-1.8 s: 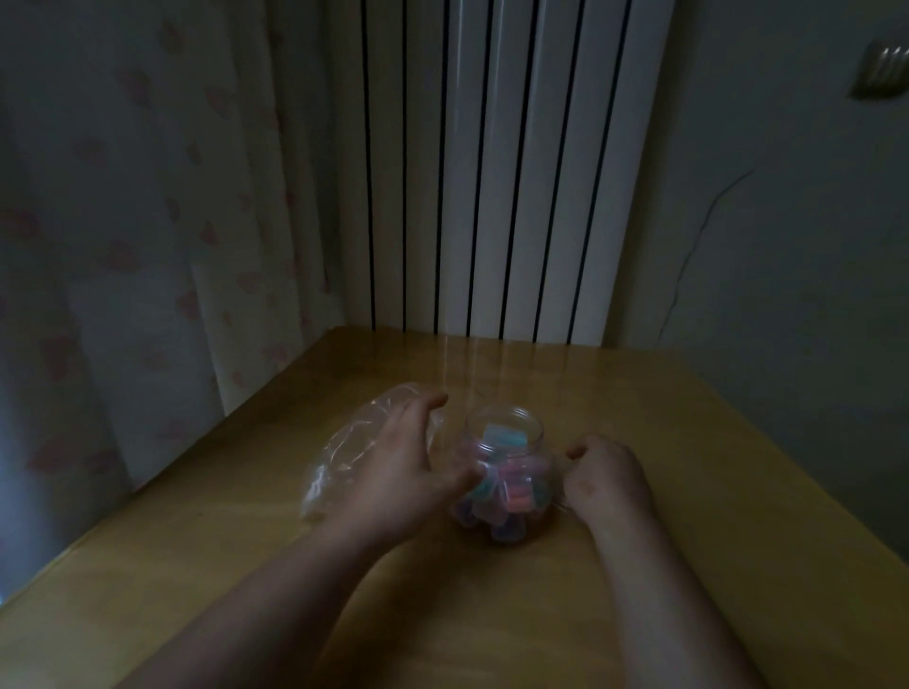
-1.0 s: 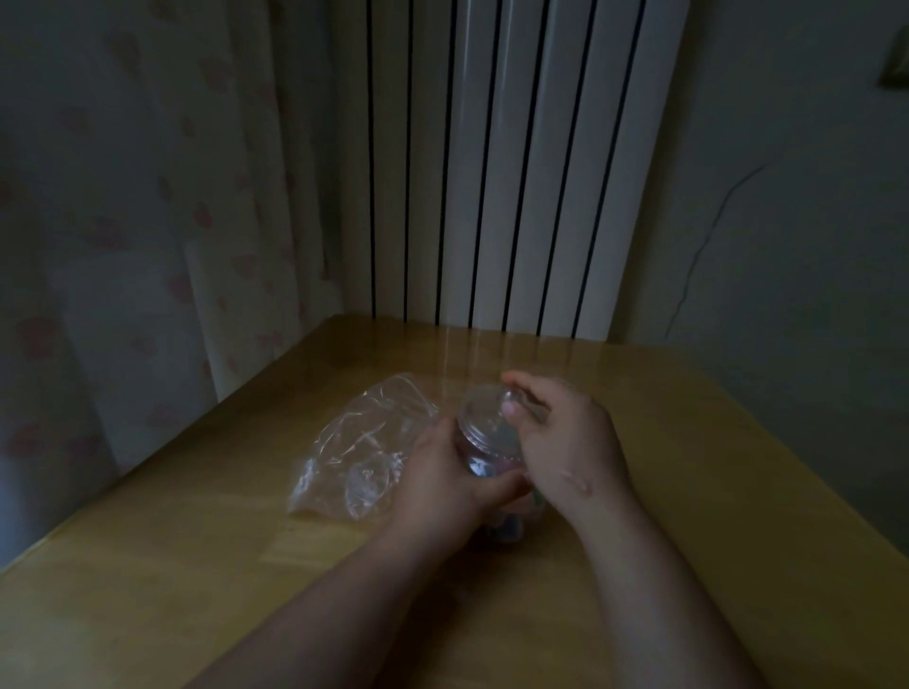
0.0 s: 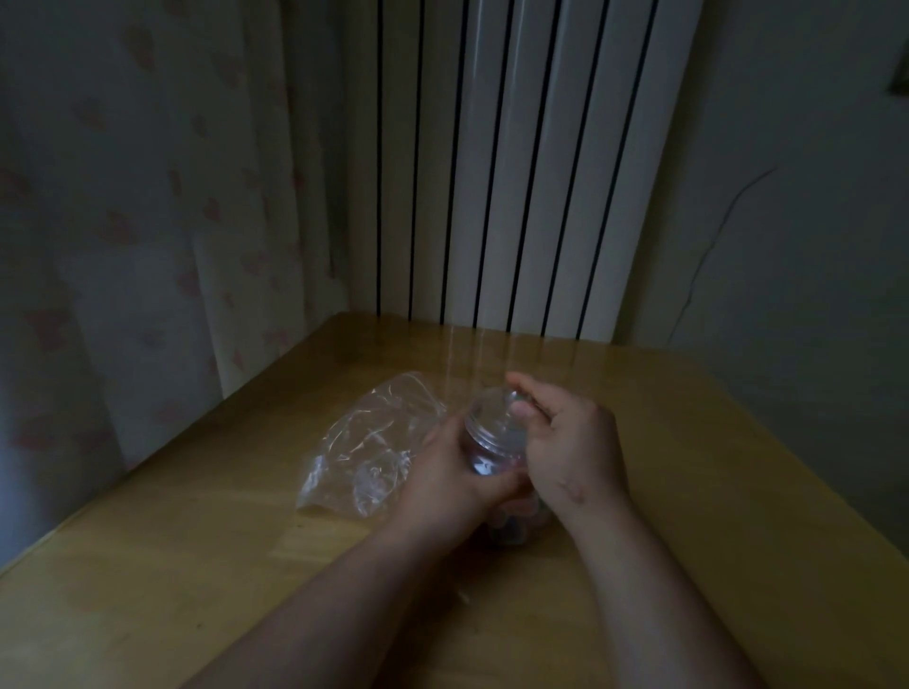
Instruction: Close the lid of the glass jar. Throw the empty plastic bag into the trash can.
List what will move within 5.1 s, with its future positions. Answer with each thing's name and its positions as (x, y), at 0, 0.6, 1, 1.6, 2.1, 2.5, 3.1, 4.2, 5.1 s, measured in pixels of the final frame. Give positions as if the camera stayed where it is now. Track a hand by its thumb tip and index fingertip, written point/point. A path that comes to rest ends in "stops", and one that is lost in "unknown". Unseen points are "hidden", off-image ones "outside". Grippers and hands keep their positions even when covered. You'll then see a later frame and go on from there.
clear jar of colorful candies: (508, 483) (506, 483) (507, 483) (508, 484) (506, 483) (506, 484) (506, 483) (498, 465) (502, 458)
clear jar lid with knob: (501, 418) (501, 419) (500, 419) (502, 420) (501, 420) (501, 421) (501, 421) (509, 406) (513, 395)
clear plastic bag with white label: (371, 446) (371, 446) (371, 446) (371, 446) (371, 446) (371, 446) (371, 446) (336, 440) (427, 389)
left hand: (540, 469)/(504, 410) (544, 471)/(498, 408) (543, 494)/(498, 414) (528, 519)/(493, 420) (532, 515)/(492, 417) (534, 518)/(493, 414) (528, 523)/(489, 410) (423, 429)/(430, 359) (409, 383)/(375, 335)
right hand: (519, 401)/(508, 367) (516, 399)/(504, 367) (501, 401)/(505, 379) (503, 405)/(506, 371) (497, 404)/(523, 410) (498, 404)/(521, 397) (507, 404)/(498, 371) (487, 418)/(515, 359) (480, 381)/(503, 358)

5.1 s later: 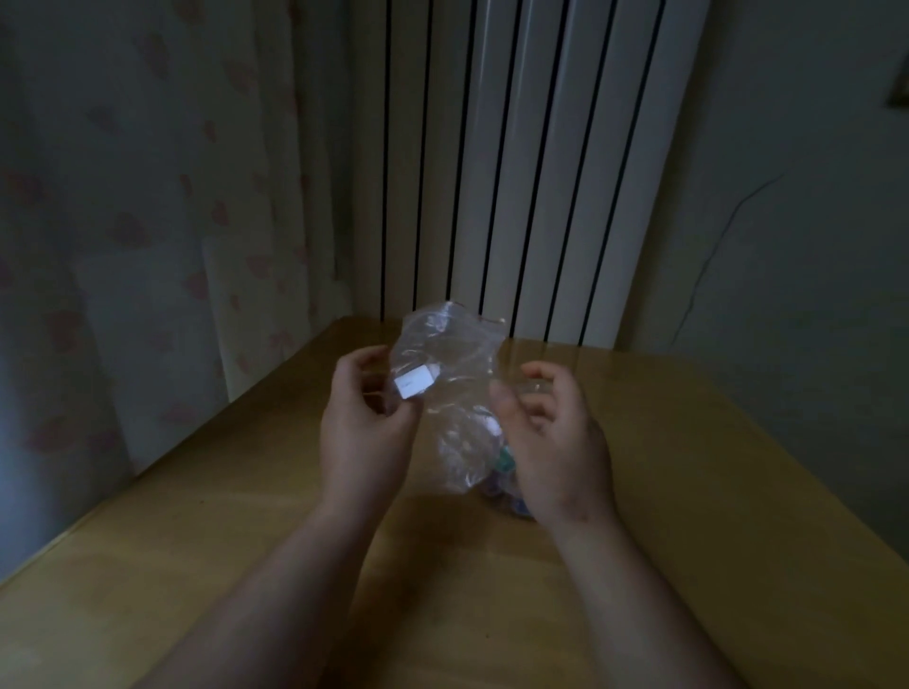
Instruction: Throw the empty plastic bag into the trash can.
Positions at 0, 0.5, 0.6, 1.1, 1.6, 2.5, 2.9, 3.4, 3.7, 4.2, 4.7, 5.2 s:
clear plastic bag with white label: (449, 398) (478, 421) (476, 420) (449, 419) (426, 399) (478, 419) (473, 402) (483, 395) (479, 393) (484, 425) (495, 401) (483, 400)
left hand: (421, 390)/(387, 342) (443, 411)/(432, 405) (435, 406)/(417, 406) (392, 391)/(403, 365) (392, 417)/(359, 331) (426, 428)/(434, 356) (429, 431)/(434, 351) (424, 416)/(423, 346) (411, 371)/(407, 368) (407, 372)/(417, 377) (432, 392)/(432, 378) (427, 415)/(433, 370)
right hand: (493, 388)/(515, 366) (516, 410)/(529, 367) (507, 396)/(538, 363) (521, 425)/(512, 415) (522, 446)/(503, 409) (526, 424)/(509, 361) (535, 408)/(519, 370) (545, 407)/(542, 359) (541, 379)/(548, 379) (553, 370)/(549, 388) (556, 374)/(551, 406) (542, 407)/(533, 399)

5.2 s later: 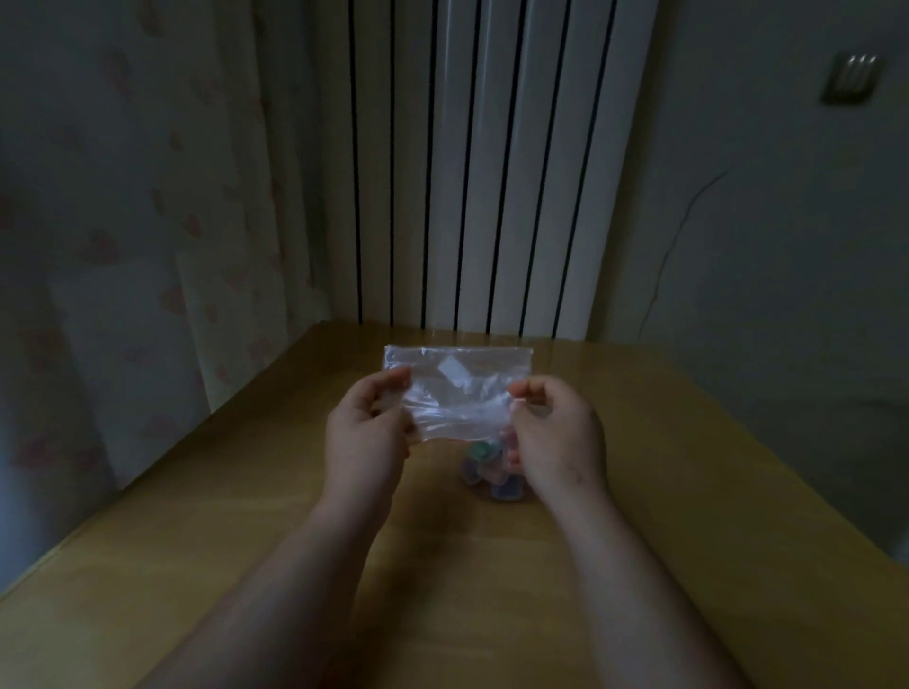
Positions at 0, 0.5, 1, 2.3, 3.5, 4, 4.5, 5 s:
clear plastic bag with white label: (459, 392) (541, 410) (735, 481) outside outside hidden hidden hidden
left hand: (408, 410)/(411, 367) (468, 433)/(478, 383) (618, 492)/(643, 429) outside outside outside outside outside
right hand: (514, 396)/(504, 388) (615, 428)/(611, 416) (840, 514)/(861, 508) outside outside outside outside outside

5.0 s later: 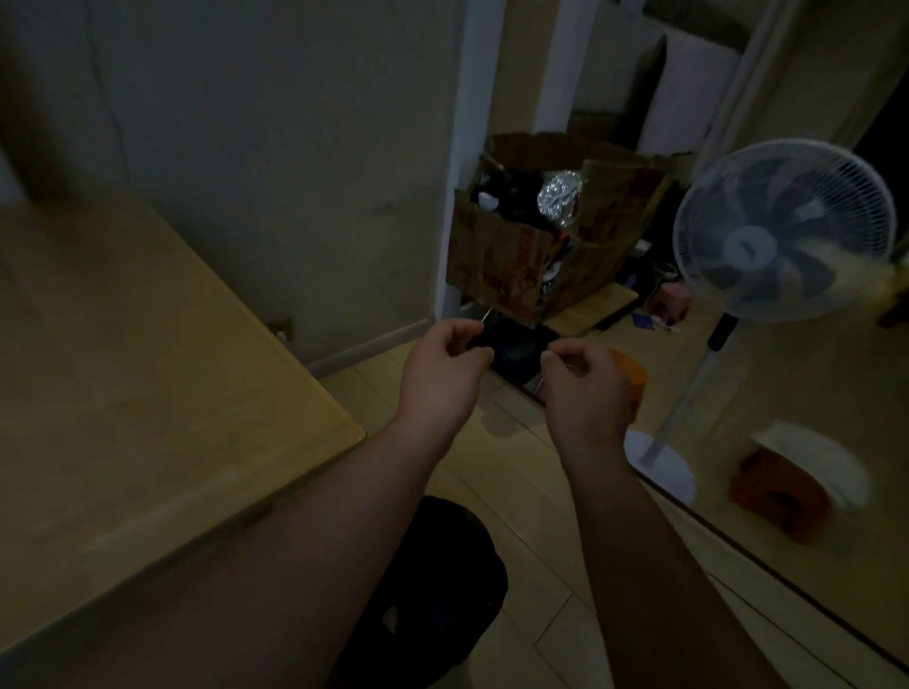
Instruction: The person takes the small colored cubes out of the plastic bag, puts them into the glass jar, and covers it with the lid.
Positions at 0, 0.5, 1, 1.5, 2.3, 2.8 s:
left hand: (485, 345)/(482, 321) (358, 228)/(350, 199) outside outside outside outside
right hand: (552, 348)/(549, 342) (457, 239)/(454, 233) (163, 213)/(157, 211) outside outside outside

